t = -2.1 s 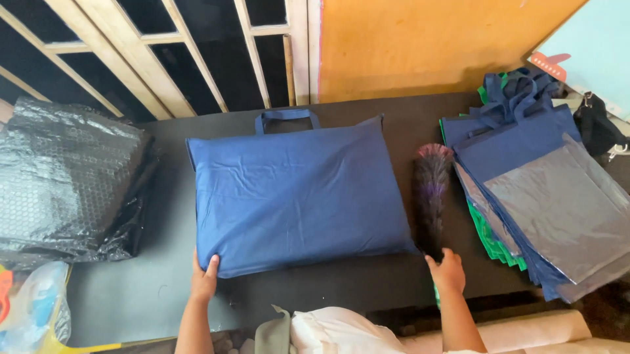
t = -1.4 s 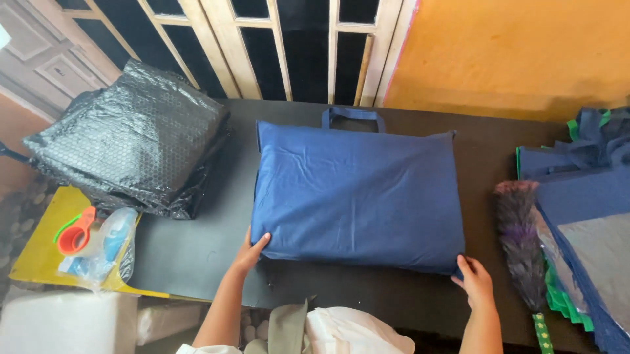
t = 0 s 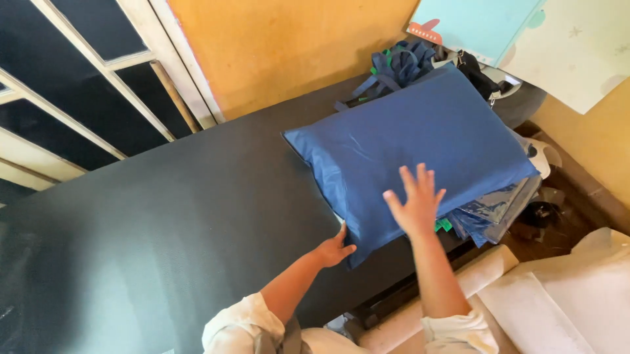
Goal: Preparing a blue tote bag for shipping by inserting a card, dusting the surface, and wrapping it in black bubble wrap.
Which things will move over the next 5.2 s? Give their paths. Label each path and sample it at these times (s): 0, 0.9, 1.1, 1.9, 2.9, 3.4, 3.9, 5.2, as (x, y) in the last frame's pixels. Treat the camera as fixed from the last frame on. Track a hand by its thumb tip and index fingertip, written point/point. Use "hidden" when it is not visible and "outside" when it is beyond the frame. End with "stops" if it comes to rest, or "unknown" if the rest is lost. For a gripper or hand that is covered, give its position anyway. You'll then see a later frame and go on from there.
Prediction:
filled blue tote bag: (408, 157) (292, 201) (255, 232) stops
black bubble wrap sheet: outside outside outside (97, 277) (195, 278) (184, 271) (153, 256) (178, 267)
left hand: (354, 246)/(343, 220) outside outside outside outside outside (98, 324)/(94, 315) (137, 331)/(142, 331)
right hand: (391, 192)/(408, 169) (356, 207)/(370, 192) (326, 238)/(342, 215) (118, 347)/(144, 282) (218, 300)/(223, 277) (203, 293)/(207, 272) (170, 284)/(179, 274) (223, 287)/(238, 269)

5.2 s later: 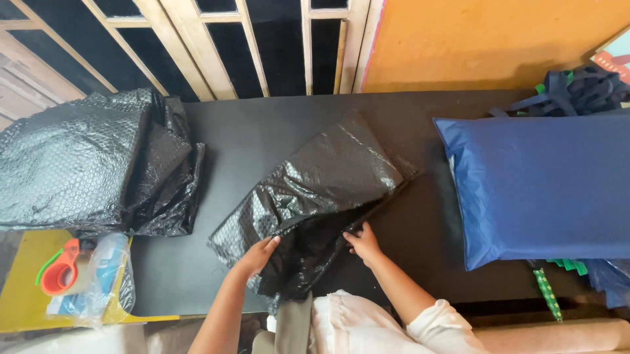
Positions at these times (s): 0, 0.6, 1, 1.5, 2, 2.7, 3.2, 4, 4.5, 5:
filled blue tote bag: (546, 187) (546, 187) (546, 187) (546, 187) (546, 187) (566, 176) (567, 173) (435, 211) (431, 209) (312, 202)
black bubble wrap sheet: (310, 202) (271, 185) (257, 203) (237, 194) (266, 197) (298, 198) (247, 202) stops
left hand: (280, 236)/(272, 239) (261, 238)/(273, 242) (199, 228)/(214, 230) (29, 264)/(50, 262) (262, 258)/(249, 232) (278, 271)/(259, 241) (277, 272)/(258, 242) (315, 222)/(305, 212) (331, 217)/(322, 206) (215, 226)/(200, 213)
right hand: (345, 233)/(357, 224) (273, 263)/(284, 223) (336, 207)/(338, 199) (435, 225)/(453, 224) (326, 251)/(334, 224) (472, 205)/(486, 206) (486, 179)/(492, 192) (459, 206)/(472, 195) (543, 223)/(539, 245) (431, 215)/(430, 229)

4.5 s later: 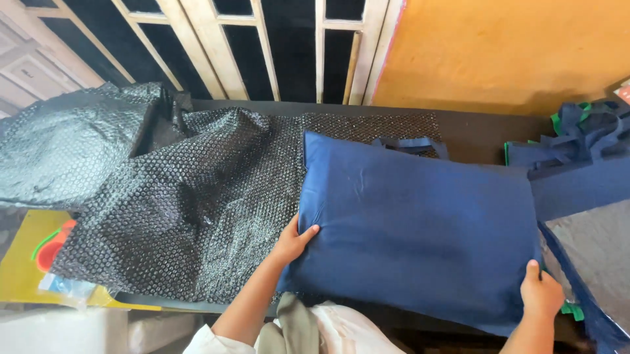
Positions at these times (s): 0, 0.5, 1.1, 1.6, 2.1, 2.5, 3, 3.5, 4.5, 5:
filled blue tote bag: (413, 231) (289, 212) (296, 216) (298, 213) (302, 213) (300, 216) (299, 216) (307, 213) (358, 202) (361, 210)
black bubble wrap sheet: (217, 206) (217, 206) (150, 212) (482, 225) (491, 216) (525, 192) (518, 206) (508, 212) stops
left hand: (316, 226)/(310, 215) (200, 223)/(189, 208) (198, 220)/(187, 224) (180, 217)/(181, 232) (180, 228)/(178, 244) (185, 230)/(178, 241) (186, 230)/(179, 243) (198, 227)/(182, 239) (261, 237)/(244, 223) (279, 230)/(267, 217)
right hand: (536, 258)/(530, 281) (420, 236)/(418, 250) (446, 253)/(462, 256) (556, 238)/(562, 248) outside (569, 236)/(585, 235) (606, 265)/(615, 278) (529, 242)/(540, 235) (469, 263)/(477, 252) (464, 258)/(471, 254)

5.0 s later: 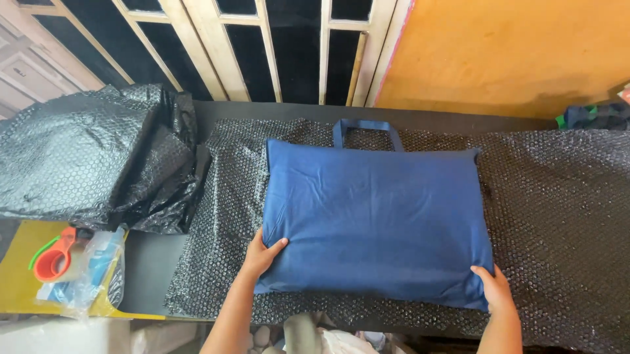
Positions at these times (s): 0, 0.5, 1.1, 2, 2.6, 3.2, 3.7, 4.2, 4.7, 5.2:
filled blue tote bag: (374, 222) (368, 222) (371, 226) (367, 225) (396, 221) stops
black bubble wrap sheet: (541, 226) (541, 226) (541, 226) (499, 233) (515, 239) (522, 224) (281, 197) (284, 209) (287, 199) (288, 208)
left hand: (286, 239)/(273, 225) (276, 235)/(259, 220) (236, 226)/(226, 216) (181, 233)/(178, 238) (269, 244)/(267, 242) (311, 265)/(304, 247) (275, 285)/(270, 245) (282, 309)/(302, 275) (300, 310)/(304, 275) (261, 302)/(249, 292)
right hand: (474, 267)/(480, 262) (463, 267)/(470, 262) (461, 275)/(483, 264) (252, 281)/(250, 267) (292, 259)/(289, 251) (264, 188)/(262, 170) (294, 154)/(302, 137) (301, 152)/(310, 134) (274, 245)/(274, 210) (287, 256)/(286, 222)

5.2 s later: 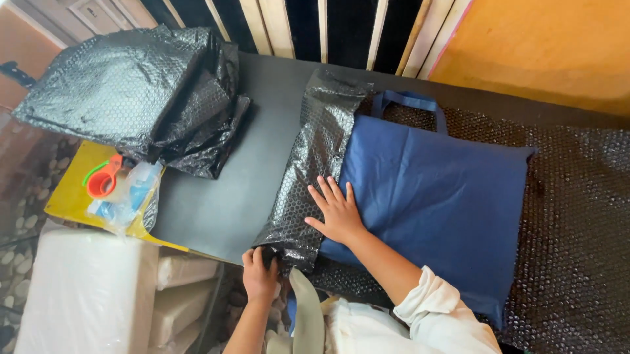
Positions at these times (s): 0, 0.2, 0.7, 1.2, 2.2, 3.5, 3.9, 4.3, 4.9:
black bubble wrap sheet: (313, 172) (315, 174) (310, 176) (318, 170) outside (614, 256) (495, 232) (450, 241) (436, 221)
left hand: (275, 260)/(265, 248) (255, 263)/(256, 255) (244, 272)/(244, 267) (273, 220)/(268, 207) (323, 229)/(325, 197) (321, 229)/(326, 198) (326, 214)/(323, 197) (368, 224)/(353, 217) (342, 202)/(339, 197)
right hand: (305, 219)/(309, 187) (306, 220)/(310, 187) (305, 220)/(309, 187) (308, 229)/(313, 194) (540, 273)/(570, 268) outside (392, 298)/(395, 294) (354, 298)/(356, 286) (328, 266)/(344, 223)

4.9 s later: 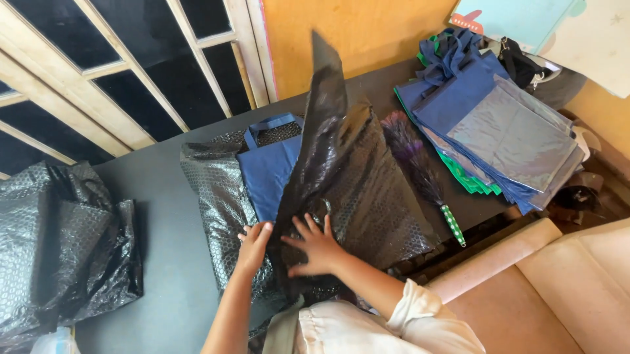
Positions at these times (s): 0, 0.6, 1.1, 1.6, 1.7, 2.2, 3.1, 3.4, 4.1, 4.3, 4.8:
black bubble wrap sheet: (340, 187) (325, 186) (316, 202) (312, 195) (311, 194) (317, 196) (310, 190) stops
left hand: (270, 221)/(266, 221) (266, 232)/(261, 239) (275, 235)/(267, 238) (280, 235)/(275, 242) (280, 235)/(276, 242) (281, 237)/(281, 225) (300, 233)/(282, 219) (295, 235)/(281, 221) (268, 230)/(247, 202) (268, 231)/(250, 201) (264, 227)/(254, 207)
right hand: (293, 277)/(282, 236) (314, 261)/(303, 250) (410, 236)/(421, 216) (413, 211)/(420, 212) (408, 209)/(412, 206) (414, 230)/(421, 200) (399, 205)/(408, 185) (395, 218)/(410, 184) (266, 213)/(260, 198) (262, 213)/(256, 197) (259, 215)/(255, 200)

